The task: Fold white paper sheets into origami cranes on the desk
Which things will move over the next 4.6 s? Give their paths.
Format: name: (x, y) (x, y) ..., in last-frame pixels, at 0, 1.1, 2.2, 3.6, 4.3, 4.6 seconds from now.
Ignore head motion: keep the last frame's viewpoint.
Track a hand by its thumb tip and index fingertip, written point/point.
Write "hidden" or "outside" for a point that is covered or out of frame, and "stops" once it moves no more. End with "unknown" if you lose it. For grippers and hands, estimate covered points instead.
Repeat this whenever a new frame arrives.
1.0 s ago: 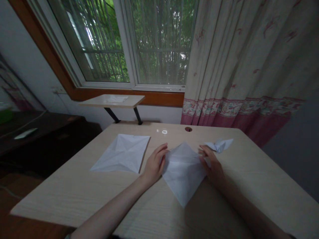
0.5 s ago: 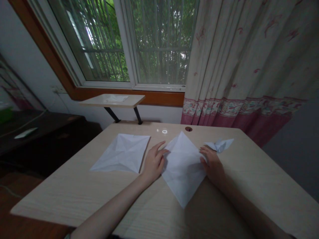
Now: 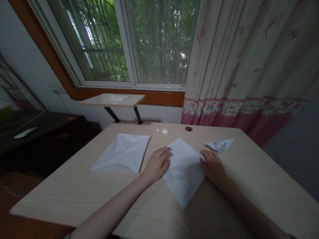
white square paper sheet: (183, 169) (183, 168) (178, 167) (173, 170) (177, 171) (178, 173)
left hand: (168, 160)/(173, 155) (177, 179)/(180, 163) (179, 180)/(178, 158) (167, 158)/(172, 155) (175, 168)/(178, 158) (175, 170)/(178, 159)
right hand: (202, 158)/(200, 152) (202, 155)/(203, 153) (197, 172)/(191, 155) (185, 183)/(177, 167) (187, 174)/(180, 167) (188, 177)/(180, 167)

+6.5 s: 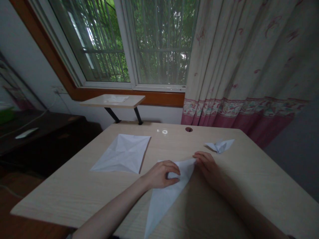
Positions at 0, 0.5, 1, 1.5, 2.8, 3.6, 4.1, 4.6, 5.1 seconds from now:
white square paper sheet: (168, 190) (168, 188) (168, 188) (169, 184) (174, 185) (175, 177) (175, 171) (176, 166) (175, 165)
left hand: (181, 182)/(183, 178) (181, 186)/(183, 175) (180, 185)/(182, 174) (177, 174)/(179, 168) (177, 179)/(183, 170) (175, 167)/(178, 159) (170, 159)/(173, 154) (167, 158)/(172, 153) (163, 163)/(173, 154)
right hand: (199, 160)/(193, 157) (199, 158)/(197, 162) (199, 158)/(197, 158) (191, 175)/(184, 170) (193, 167)/(190, 158) (189, 180)/(180, 174) (189, 179)/(181, 174) (185, 192)/(181, 169) (186, 189)/(180, 171)

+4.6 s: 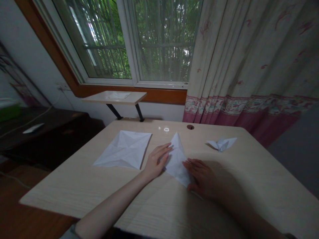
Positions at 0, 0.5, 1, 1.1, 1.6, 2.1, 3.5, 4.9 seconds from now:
white square paper sheet: (177, 163) (175, 162) (175, 166) (175, 166) (171, 172) (180, 164) (183, 163) (184, 162)
left hand: (168, 155)/(173, 150) (163, 159)/(174, 151) (166, 158)/(172, 154) (166, 157)/(171, 155) (167, 156)/(169, 153) (165, 153)/(168, 146) (179, 191)/(176, 183) (184, 195)/(186, 172)
right hand: (185, 189)/(182, 166) (186, 186)/(181, 168) (193, 184)/(183, 172) (193, 183)/(183, 174) (193, 178)/(184, 173) (198, 162)/(196, 148) (200, 161)/(195, 152) (198, 161)/(198, 146)

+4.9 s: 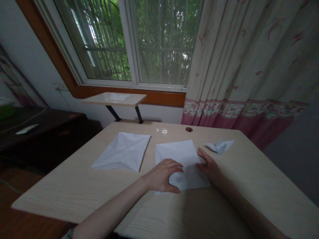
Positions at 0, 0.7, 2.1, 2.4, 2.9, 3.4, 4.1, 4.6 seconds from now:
white square paper sheet: (182, 164) (184, 161) (184, 158) (182, 157) (182, 155) (181, 155) (181, 156) (180, 160)
left hand: (182, 197)/(185, 174) (174, 181)/(184, 169) (181, 181)/(175, 175) (179, 178)/(175, 175) (172, 172)/(174, 173) (169, 174)/(171, 174) (173, 174)/(173, 174) (177, 178)/(175, 175)
right hand: (197, 163)/(197, 149) (198, 160)/(194, 156) (195, 169)/(187, 168) (194, 162)/(197, 154) (195, 164)/(198, 156) (196, 162)/(195, 161) (197, 158)/(202, 153) (194, 166)/(189, 159)

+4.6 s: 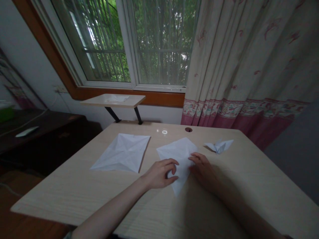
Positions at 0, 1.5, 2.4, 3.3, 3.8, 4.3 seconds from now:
left hand: (177, 179)/(174, 176) (178, 180)/(186, 172) (178, 179)/(183, 169) stops
right hand: (194, 166)/(188, 160) (194, 167)/(186, 157) (195, 164)/(190, 160) (192, 165)/(194, 169) (192, 169)/(195, 173) (192, 172)/(193, 175)

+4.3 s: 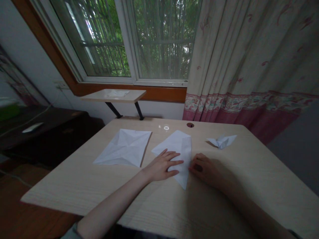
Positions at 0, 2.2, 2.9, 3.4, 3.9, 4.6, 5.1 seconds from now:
right hand: (194, 167)/(194, 170) (186, 180)/(189, 187) (196, 161)/(192, 164) (196, 161)/(193, 164) (199, 157)/(194, 156) (195, 165)/(188, 158) (194, 164)/(192, 165)

